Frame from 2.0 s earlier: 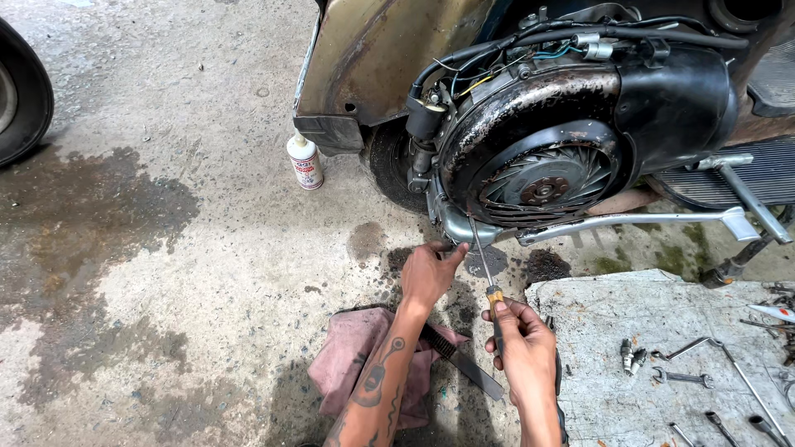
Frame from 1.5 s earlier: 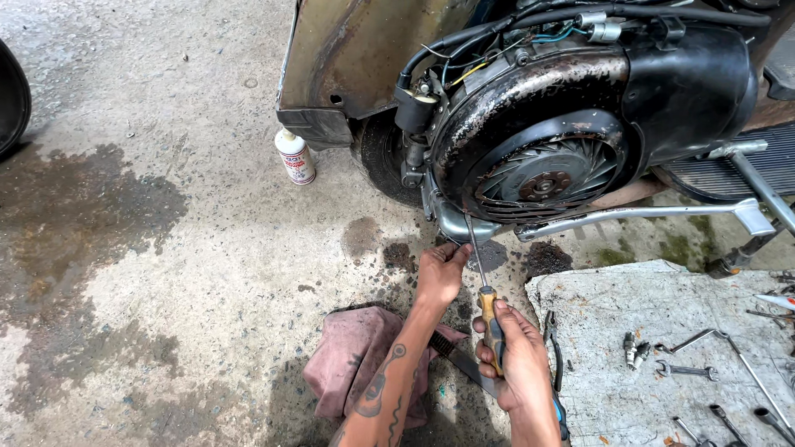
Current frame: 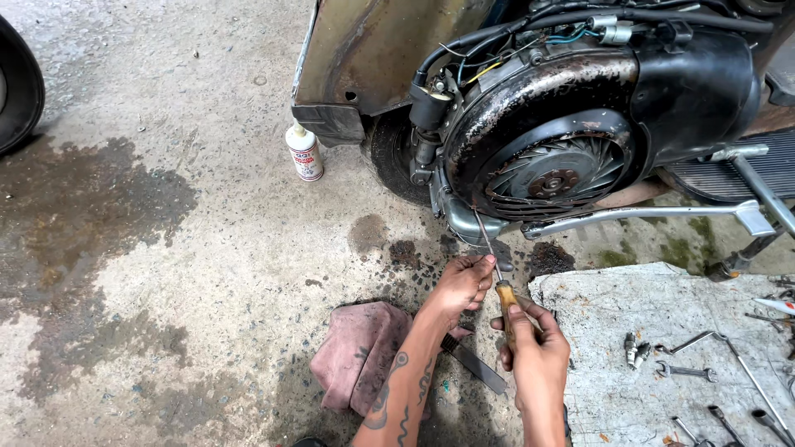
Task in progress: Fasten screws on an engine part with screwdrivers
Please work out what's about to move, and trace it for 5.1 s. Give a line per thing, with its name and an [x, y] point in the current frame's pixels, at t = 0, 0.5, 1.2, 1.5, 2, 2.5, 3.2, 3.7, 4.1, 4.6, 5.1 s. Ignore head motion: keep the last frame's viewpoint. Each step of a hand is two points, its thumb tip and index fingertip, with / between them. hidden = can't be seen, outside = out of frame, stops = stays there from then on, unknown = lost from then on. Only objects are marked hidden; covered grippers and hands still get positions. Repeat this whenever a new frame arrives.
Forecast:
yellow-handled screwdriver: [502, 284] [450, 287] [504, 278] [529, 303] [490, 293] [486, 282] outside outside [578, 392] [630, 443] [611, 428]
left hand: [495, 255]/[491, 273] [494, 254]/[485, 270] [496, 245]/[503, 265] [495, 247]/[499, 264] [488, 244]/[483, 263] [488, 244]/[480, 261] [473, 216]/[458, 249] [449, 239]/[461, 234] [397, 191]/[411, 185] [436, 254]/[453, 243] [413, 236]/[424, 235]
right hand: [512, 308]/[511, 302] [493, 317]/[508, 295] [510, 306]/[509, 305] [506, 306]/[503, 299] [496, 305]/[495, 297] [498, 305]/[496, 306] [549, 349]/[540, 344] [548, 349]/[534, 324] [493, 337]/[488, 318] [533, 420]/[535, 410] [555, 404]/[567, 401]

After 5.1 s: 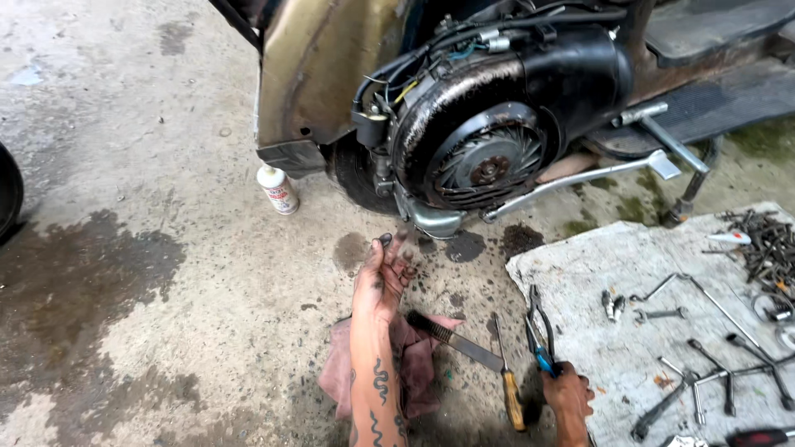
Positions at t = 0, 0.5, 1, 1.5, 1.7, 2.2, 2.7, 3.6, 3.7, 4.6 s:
blue and black screwdriver: [538, 351] [445, 279] [398, 206] [435, 221] [423, 224] [406, 225] [415, 226] [414, 221] stops
left hand: [376, 242]/[386, 239] [380, 221]/[385, 211] [361, 137]/[365, 141] [378, 162]/[380, 171] [380, 170]/[380, 178] [385, 175]/[389, 184] [387, 175]/[387, 182] [392, 174]/[396, 182] [391, 173]/[396, 183] [390, 176]/[404, 183]
right hand: [547, 371]/[558, 366] [462, 305]/[461, 298] [405, 226]/[403, 222] [421, 241]/[418, 239] [413, 249]/[409, 249] [409, 248]/[408, 247] [413, 249]/[411, 249] [409, 244]/[411, 242] [410, 241]/[411, 241] [418, 236]/[398, 235]

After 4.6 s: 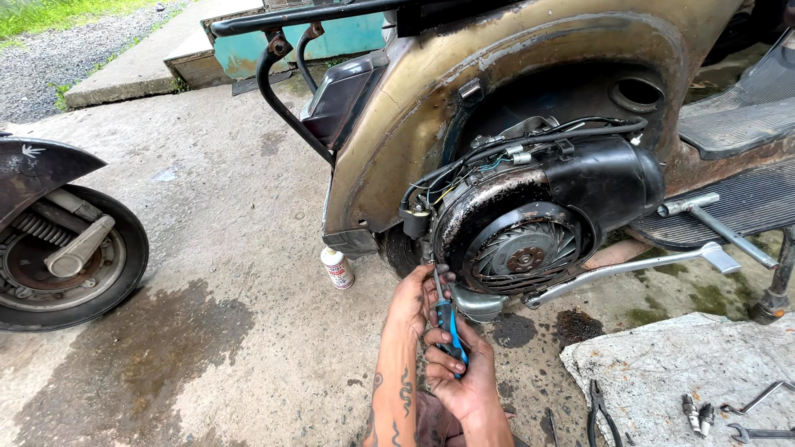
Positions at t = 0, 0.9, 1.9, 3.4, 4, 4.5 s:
left hand: [431, 263]/[443, 269] [430, 262]/[429, 266] [432, 262]/[428, 263] [435, 264]/[447, 268] [438, 273]/[456, 278] [442, 280]/[458, 280]
right hand: [454, 319]/[435, 318] [449, 331]/[450, 323] [469, 322]/[455, 341] [465, 328]/[450, 343] [462, 326]/[450, 331] [468, 327]/[455, 341]

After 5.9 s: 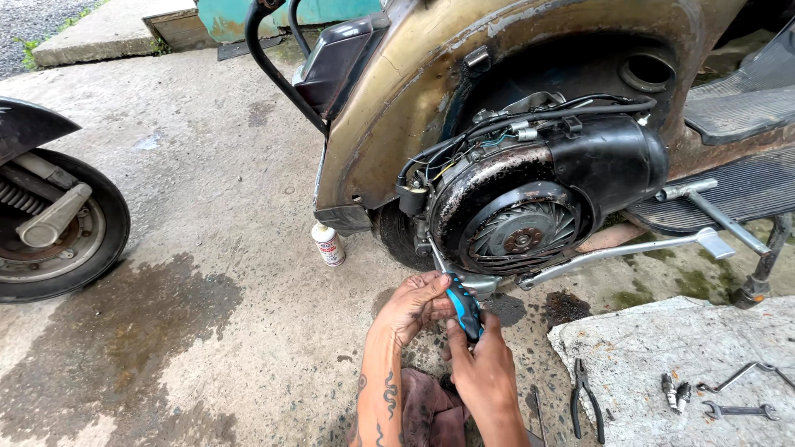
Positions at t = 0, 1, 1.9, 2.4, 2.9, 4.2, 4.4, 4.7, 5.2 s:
right hand: [448, 323]/[467, 320] [451, 320]/[452, 340] [453, 312]/[439, 347] [463, 307]/[433, 342] [455, 313]/[437, 343] [441, 312]/[442, 320] [436, 318]/[437, 317] [442, 313]/[443, 321] [438, 311]/[451, 312]

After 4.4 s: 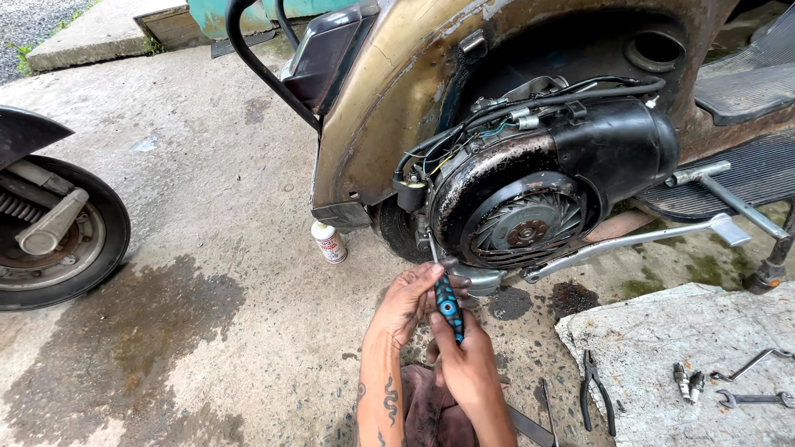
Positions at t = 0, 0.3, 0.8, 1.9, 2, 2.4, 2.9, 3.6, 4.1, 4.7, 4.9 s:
left hand: [441, 271]/[451, 269] [438, 276]/[448, 272] [443, 275]/[446, 276] [441, 280]/[445, 273] [441, 281]/[445, 272] [435, 277]/[443, 272] [440, 271]/[442, 277] [438, 268]/[440, 272] [441, 266]/[446, 272] [429, 260]/[438, 268] [427, 263]/[439, 268]
right hand: [436, 317]/[437, 314] [441, 311]/[443, 318] [437, 310]/[452, 309] [460, 303]/[443, 312] [457, 303]/[437, 313] [467, 297]/[448, 298] [466, 300]/[444, 309] [444, 303]/[456, 296] [432, 312]/[452, 301] [422, 312]/[443, 296] [453, 304]/[428, 311]

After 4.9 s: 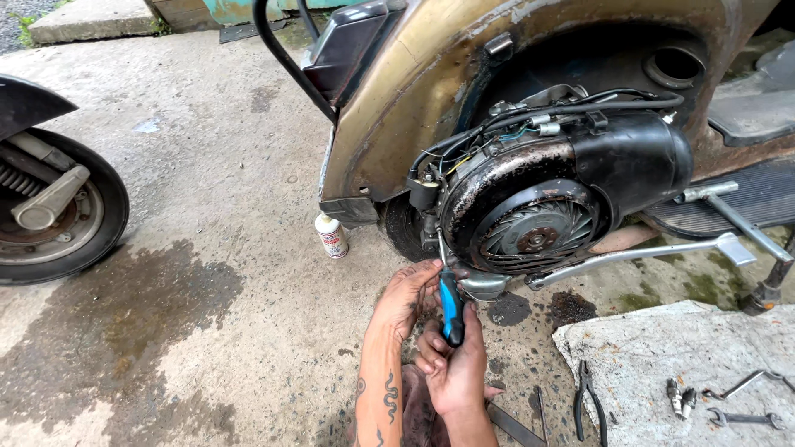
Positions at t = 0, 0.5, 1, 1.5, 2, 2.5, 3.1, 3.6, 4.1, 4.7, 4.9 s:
left hand: [441, 261]/[453, 267] [443, 261]/[453, 263] [444, 259]/[452, 265] [445, 261]/[450, 259] [446, 259]/[459, 255] [446, 259]/[459, 258] [448, 262]/[456, 264] [446, 258]/[454, 264] [445, 266]/[449, 262] [451, 279]/[451, 269] [450, 276]/[450, 267]
right hand: [466, 304]/[440, 309] [461, 300]/[436, 304] [472, 299]/[447, 301] [474, 299]/[454, 308] [458, 301]/[441, 315] [474, 306]/[460, 312] [475, 295]/[448, 301] [467, 293]/[439, 295] [465, 296]/[447, 304] [456, 292]/[445, 302] [448, 299]/[457, 302]

